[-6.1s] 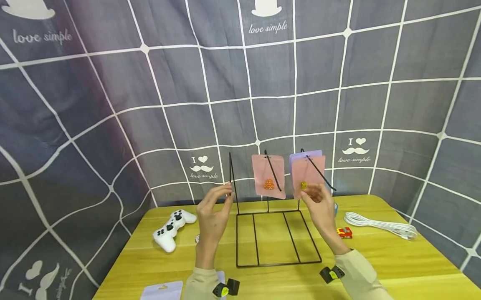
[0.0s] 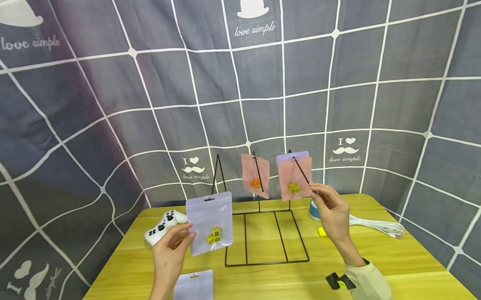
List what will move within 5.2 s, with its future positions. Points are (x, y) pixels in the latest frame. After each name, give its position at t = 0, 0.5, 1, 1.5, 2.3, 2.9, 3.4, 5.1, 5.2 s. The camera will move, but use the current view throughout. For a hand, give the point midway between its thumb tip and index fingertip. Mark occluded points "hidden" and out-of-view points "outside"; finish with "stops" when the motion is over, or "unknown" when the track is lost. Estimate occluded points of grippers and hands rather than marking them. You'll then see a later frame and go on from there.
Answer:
lavender pouch with yellow dice: (210, 223) (212, 219) (216, 207) (220, 196) (219, 182) (222, 178) (220, 176) stops
left hand: (189, 228) (190, 224) (195, 213) (200, 202) (201, 186) stops

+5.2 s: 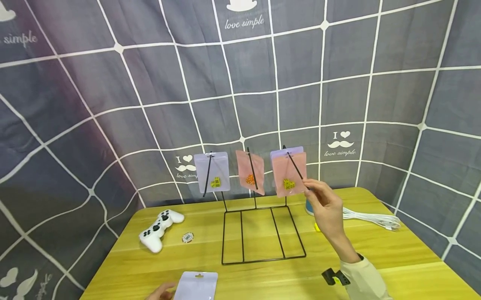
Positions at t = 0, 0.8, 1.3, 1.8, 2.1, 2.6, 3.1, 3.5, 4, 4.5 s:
lavender pouch with orange dice: hidden hidden (189, 276) (198, 260) (202, 249) (204, 228) (204, 219) (205, 210) (209, 199) (209, 188)

